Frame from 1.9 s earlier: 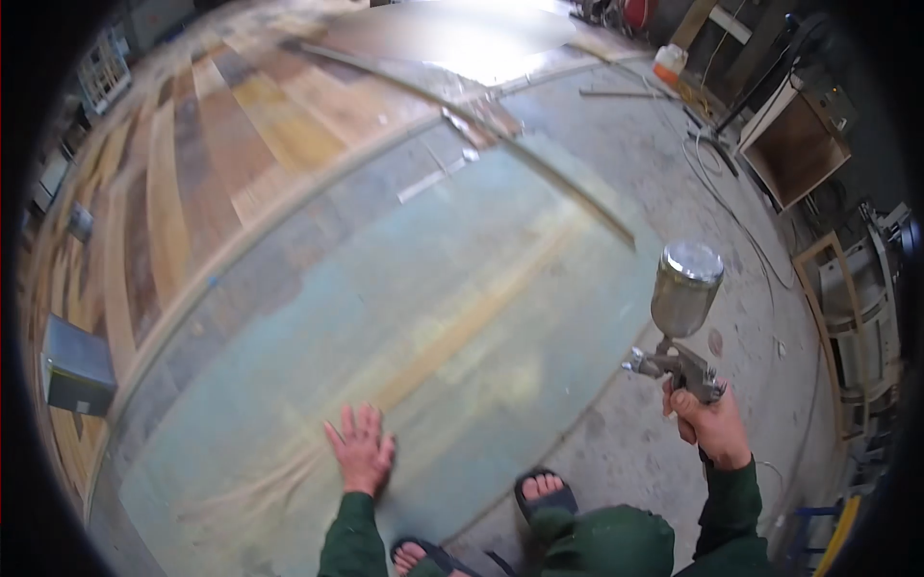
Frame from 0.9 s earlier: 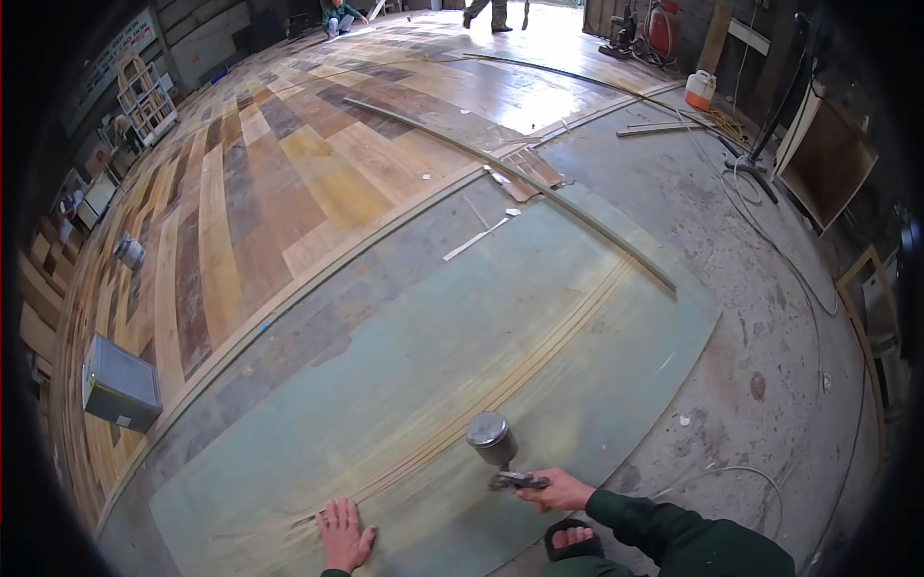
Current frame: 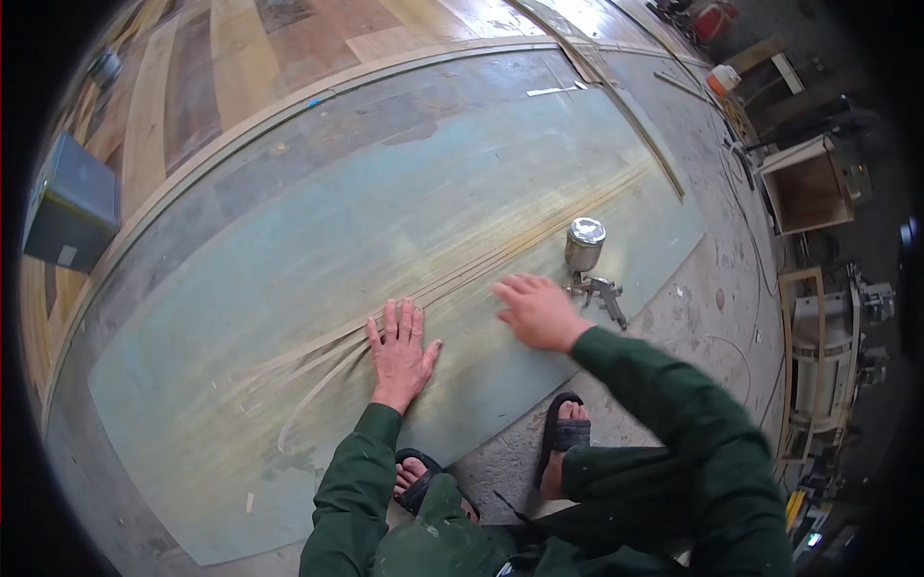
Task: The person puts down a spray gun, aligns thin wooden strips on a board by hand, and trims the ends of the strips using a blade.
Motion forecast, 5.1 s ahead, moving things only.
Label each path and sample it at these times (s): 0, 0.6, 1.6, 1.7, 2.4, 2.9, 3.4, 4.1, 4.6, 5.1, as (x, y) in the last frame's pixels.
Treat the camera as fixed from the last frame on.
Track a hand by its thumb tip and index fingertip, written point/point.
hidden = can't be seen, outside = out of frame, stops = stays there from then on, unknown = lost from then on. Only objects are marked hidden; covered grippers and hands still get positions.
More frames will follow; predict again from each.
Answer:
bunch of thin wooden strips: (465, 271) (490, 266) (507, 255) (506, 253) (506, 253) (503, 253) (505, 254) (510, 255) (475, 273) (445, 286)
left hand: (437, 345)/(417, 307) (374, 353)/(366, 344) (373, 341)/(367, 342) (371, 341)/(366, 343) (348, 349)/(332, 367) (300, 381)/(279, 392) (292, 388)/(282, 397) (364, 362)/(328, 338) (336, 369)/(306, 347) (312, 368)/(290, 346)
right hand: (503, 315)/(497, 285) (445, 302)/(455, 269) (449, 298)/(459, 268) (450, 297)/(460, 268) (448, 301)/(452, 269) (435, 302)/(450, 266) (416, 306)/(434, 268) (417, 307)/(434, 267) (360, 353)/(354, 321) (358, 362)/(350, 326)

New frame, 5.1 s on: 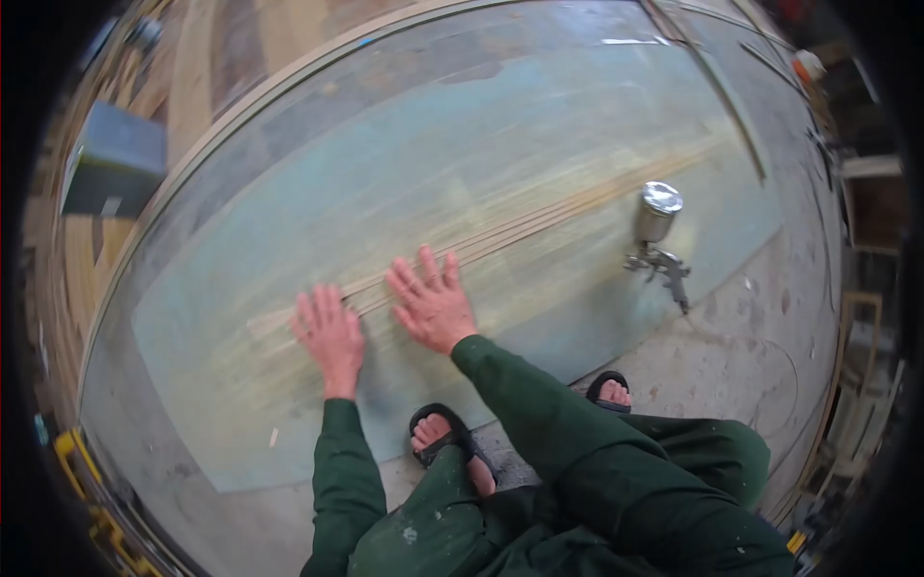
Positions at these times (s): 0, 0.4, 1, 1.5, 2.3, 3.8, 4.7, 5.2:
metal spray gun with cup: (657, 242) (657, 242) (657, 242) (657, 242) (657, 242) (657, 242) (657, 240) (684, 254)
bunch of thin wooden strips: (498, 237) (501, 235) (511, 231) (511, 232) (478, 247) (508, 234) stops
left hand: (348, 311)/(327, 288) (343, 296)/(332, 291) (339, 295)/(324, 307) (341, 300)/(329, 301) (337, 321)/(328, 317) (383, 322)/(369, 290) (377, 322)/(362, 291) (375, 323)/(358, 290)

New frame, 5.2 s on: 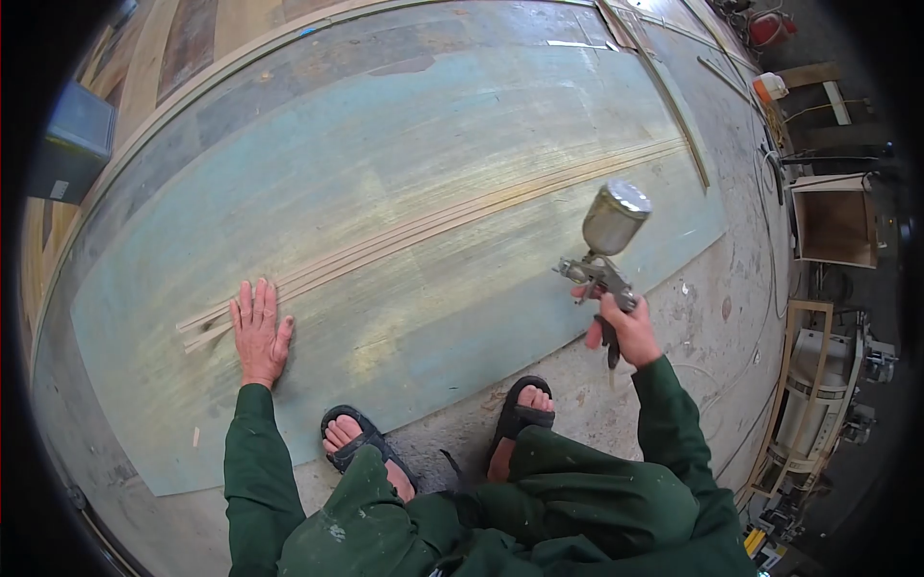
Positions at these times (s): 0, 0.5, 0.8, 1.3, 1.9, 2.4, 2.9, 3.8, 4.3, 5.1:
metal spray gun with cup: (606, 252) (700, 258) (681, 264) (574, 290) (618, 281) (700, 278) (678, 290) (665, 295) (730, 301) (605, 325)
right hand: (600, 294)/(586, 290) (683, 309)/(667, 295) (661, 320)/(648, 304) (567, 383)/(553, 346) (607, 371)/(594, 340) (687, 340)/(673, 325) (664, 372)/(657, 337) (651, 381)/(641, 350) (710, 360)/(702, 341) (602, 427)/(594, 363)

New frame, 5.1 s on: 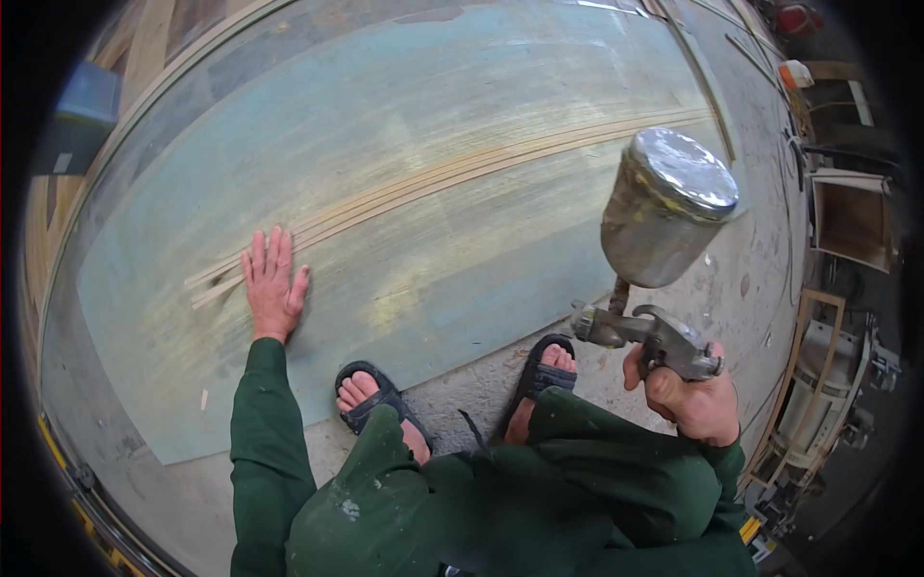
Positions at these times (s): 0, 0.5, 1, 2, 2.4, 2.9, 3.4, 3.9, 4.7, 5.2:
metal spray gun with cup: (653, 274) (747, 272) (773, 278) (705, 273) (774, 281) (738, 297) (703, 275) (759, 264) (636, 216) (459, 248)
right hand: (653, 381)/(638, 315) (731, 344)/(718, 314) (750, 347)/(743, 328) (699, 370)/(680, 336) (754, 341)/(743, 329) (731, 383)/(713, 344) (694, 370)/(681, 328) (743, 320)/(729, 299) (634, 274)/(617, 269) (466, 302)/(466, 292)

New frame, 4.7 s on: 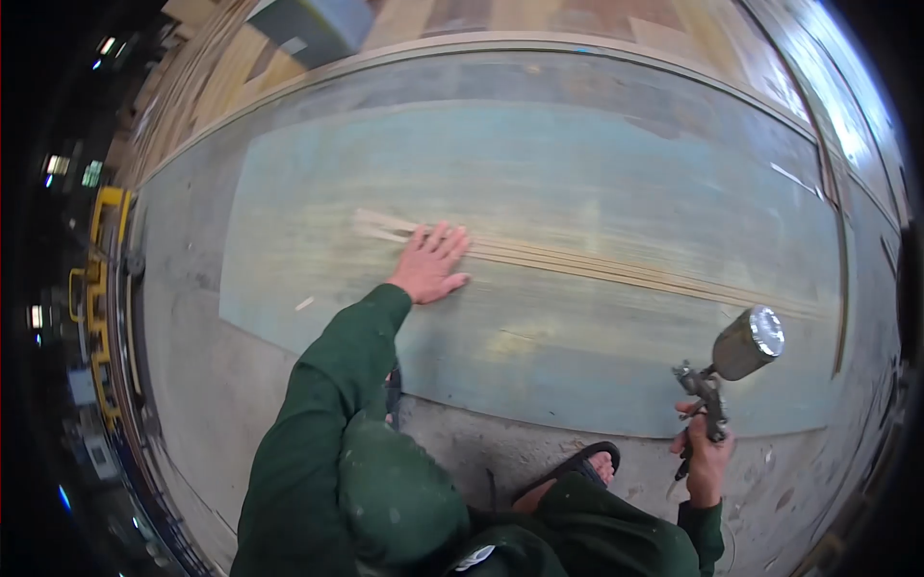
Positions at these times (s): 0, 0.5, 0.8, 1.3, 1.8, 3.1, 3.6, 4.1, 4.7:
metal spray gun with cup: (725, 371) (596, 330) stops
left hand: (464, 277)/(465, 238) (449, 270)/(452, 234) (414, 257)/(416, 229) (400, 248)/(407, 228) (389, 246)/(387, 236) (394, 221)/(396, 228) (393, 226)/(394, 234) stops
right hand: (699, 412)/(690, 405) (571, 369)/(575, 363) (592, 390)/(614, 369) (429, 268)/(450, 231) (421, 266)/(445, 234) stops

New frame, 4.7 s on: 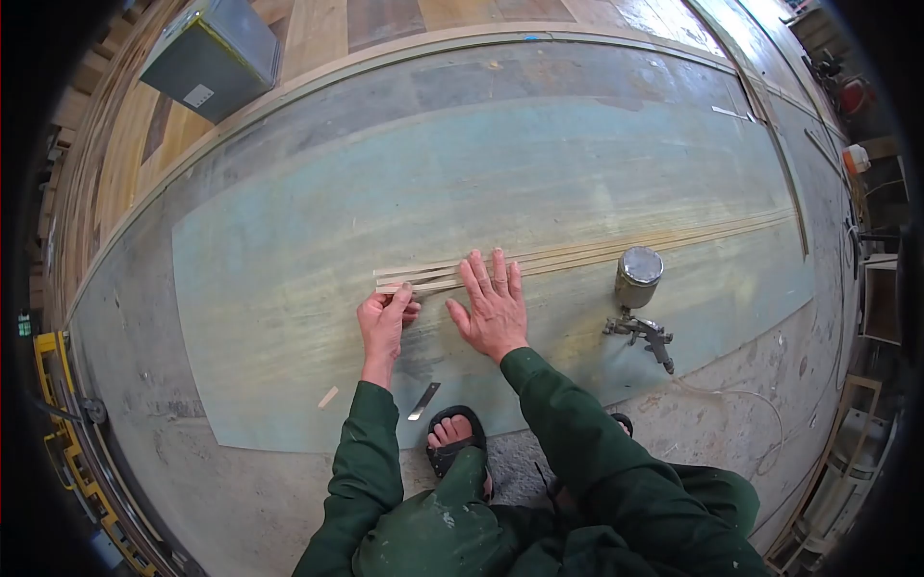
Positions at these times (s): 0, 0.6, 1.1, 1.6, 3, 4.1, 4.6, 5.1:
left hand: (406, 284)/(407, 288) (405, 278)/(407, 292) (402, 278)/(401, 288) (397, 279)/(400, 287) (391, 302)/(388, 280) (384, 291)/(378, 291) (390, 287)/(393, 300) (394, 293)/(393, 300)

